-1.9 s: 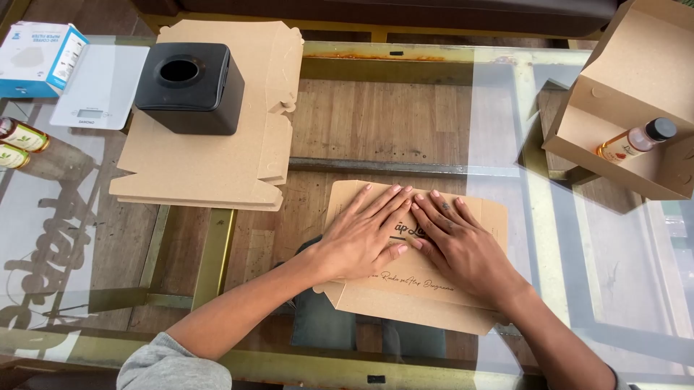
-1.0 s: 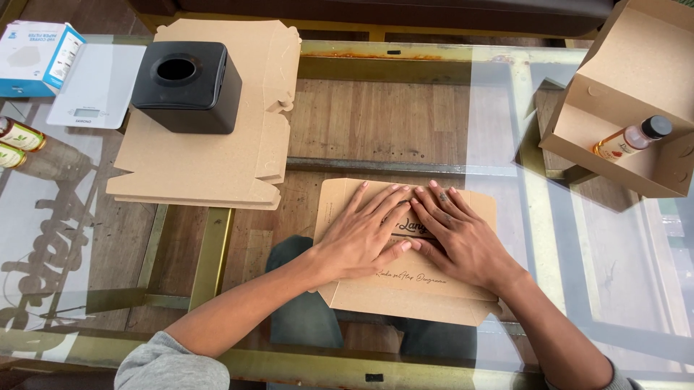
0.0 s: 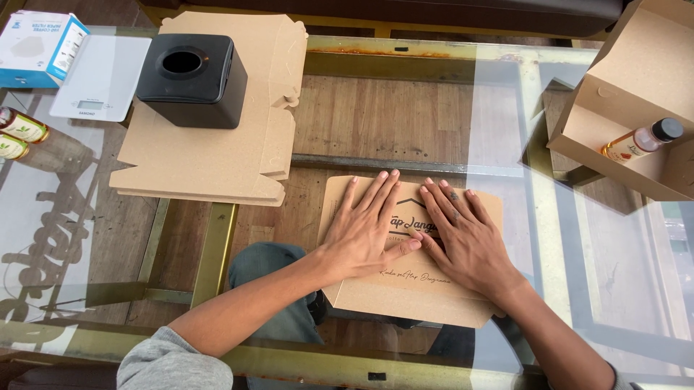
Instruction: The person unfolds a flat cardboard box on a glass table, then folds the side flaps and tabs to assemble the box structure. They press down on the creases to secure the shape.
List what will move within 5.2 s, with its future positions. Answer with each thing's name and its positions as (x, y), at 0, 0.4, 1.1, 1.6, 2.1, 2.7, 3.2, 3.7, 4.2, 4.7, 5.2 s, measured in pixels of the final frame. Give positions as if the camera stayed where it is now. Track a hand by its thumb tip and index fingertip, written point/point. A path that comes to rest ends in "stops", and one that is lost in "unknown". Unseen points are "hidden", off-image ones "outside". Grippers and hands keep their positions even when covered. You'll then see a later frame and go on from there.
left hand: (420, 244)/(399, 187) (414, 241)/(397, 186) (411, 242)/(412, 194) (410, 244)/(412, 196) (411, 246)/(413, 197) (411, 246)/(412, 195) (410, 245)/(407, 191) stops
right hand: (417, 235)/(422, 190) (414, 236)/(431, 188) (414, 236)/(429, 191) (428, 220)/(455, 191) (420, 226)/(415, 198) (432, 210)/(437, 196) (425, 217)/(427, 187) (426, 220)/(425, 188) (428, 220)/(428, 188) (459, 206)/(437, 187) (430, 206)/(454, 185)

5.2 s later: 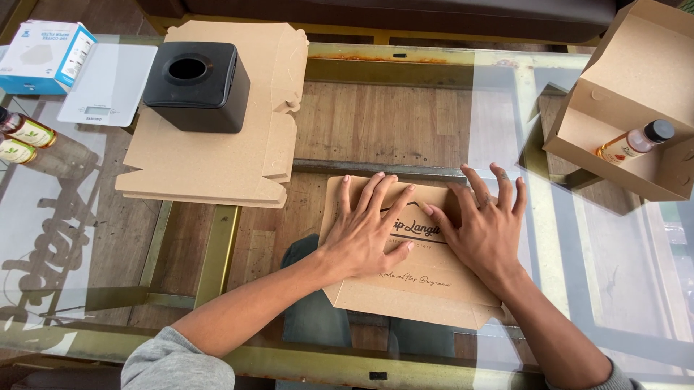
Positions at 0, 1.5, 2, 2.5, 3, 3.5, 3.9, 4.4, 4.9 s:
left hand: (406, 248)/(411, 189) (405, 232)/(406, 180) (403, 226)/(391, 176) (403, 224)/(391, 175) (405, 237)/(409, 200) (401, 230)/(398, 204) (403, 242)/(397, 199) (407, 242)/(402, 193) (406, 244)/(394, 187)
right hand: (429, 206)/(452, 186) (428, 210)/(440, 179) (428, 211)/(441, 179) (496, 177)/(505, 195) (429, 220)/(428, 192) (419, 243)/(423, 196) (418, 245)/(422, 192) (417, 245)/(418, 195) (428, 226)/(454, 183)

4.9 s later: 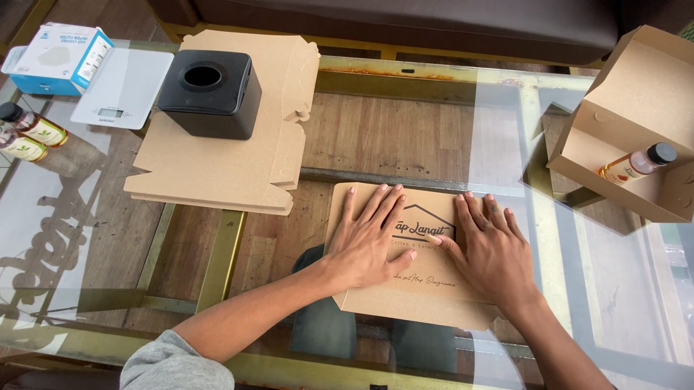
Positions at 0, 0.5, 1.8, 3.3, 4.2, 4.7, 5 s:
right hand: (434, 239)/(459, 197) (418, 248)/(422, 206) (416, 245)/(435, 197) (417, 243)/(432, 196) (417, 241)/(436, 194) stops

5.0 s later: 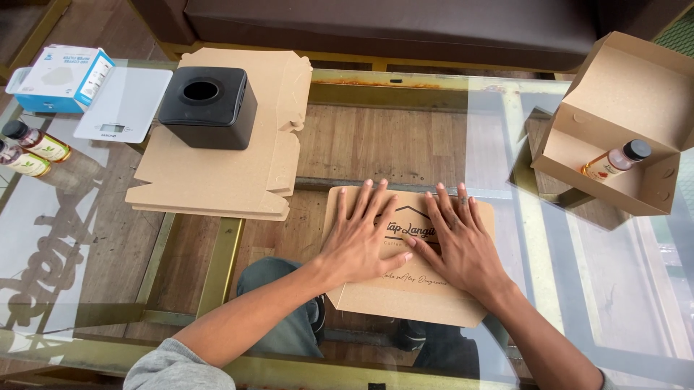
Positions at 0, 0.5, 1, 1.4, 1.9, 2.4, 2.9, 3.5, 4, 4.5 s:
left hand: (408, 256)/(393, 199) (407, 258)/(389, 199) (408, 261)/(399, 206) (402, 247)/(396, 203) (401, 247)/(399, 202) (397, 243)/(399, 202) (398, 243)/(401, 203) (397, 243)/(382, 194) (396, 245)/(409, 209) (396, 244)/(380, 194)
right hand: (408, 242)/(428, 196) (408, 241)/(421, 199) (408, 241)/(427, 197) (410, 241)/(424, 200) (408, 240)/(423, 199) (408, 240)/(413, 206) (410, 240)/(425, 196) (410, 239)/(430, 198) (409, 242)/(412, 204) (408, 239)/(427, 199)

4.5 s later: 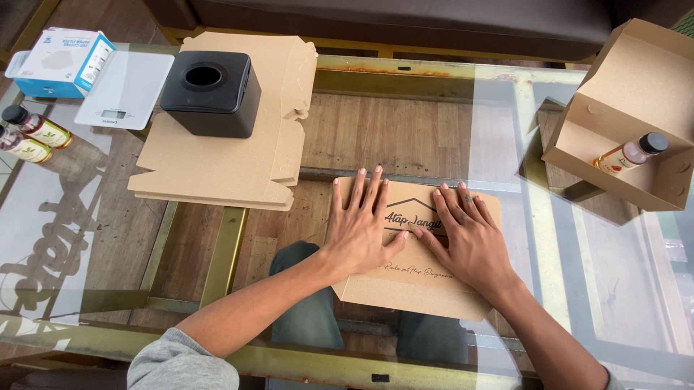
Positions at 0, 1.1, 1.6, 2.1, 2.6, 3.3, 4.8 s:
left hand: (402, 236)/(386, 186) (403, 238)/(386, 186) (404, 238)/(386, 184) (403, 237)/(383, 185) (403, 237)/(409, 192) (405, 238)/(394, 189) (377, 266)/(384, 203)
right hand: (414, 231)/(434, 191) (415, 233)/(416, 198) (416, 233)/(417, 198) (415, 231)/(419, 197) (415, 232)/(430, 187) (415, 231)/(429, 193) (460, 232)/(476, 191)

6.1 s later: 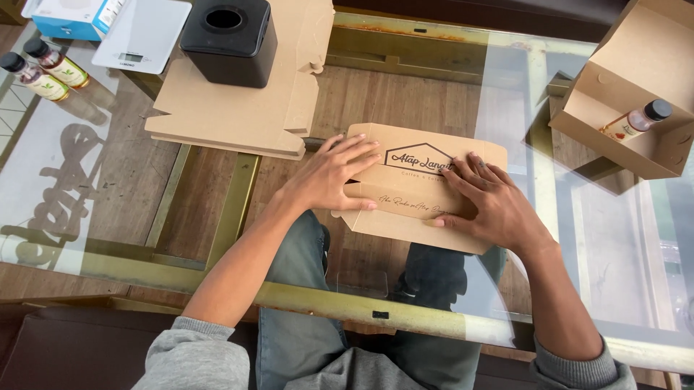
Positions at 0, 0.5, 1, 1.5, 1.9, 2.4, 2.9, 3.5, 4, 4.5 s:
printed brown cardboard box blank: (420, 190) (422, 196) (416, 200) (418, 183) (421, 147) (436, 129) (436, 165) (432, 165) (433, 147) (441, 143)
left hand: (378, 212)/(379, 161) (383, 182)/(387, 161) (382, 190)/(406, 161) (386, 179)/(385, 146) (354, 137)/(342, 119) (339, 119)/(328, 134) (352, 149)/(340, 129) (330, 151)/(329, 126) (329, 166)/(343, 147) (362, 183)/(367, 170)
right hand: (434, 223)/(441, 171) (448, 191)/(450, 169) (445, 195)/(441, 178) (458, 177)/(479, 144) (500, 161)/(532, 124) (569, 149)/(566, 124) (525, 158)/(533, 136) (520, 213)/(539, 156) (550, 179)/(524, 156) (474, 170)/(481, 161)

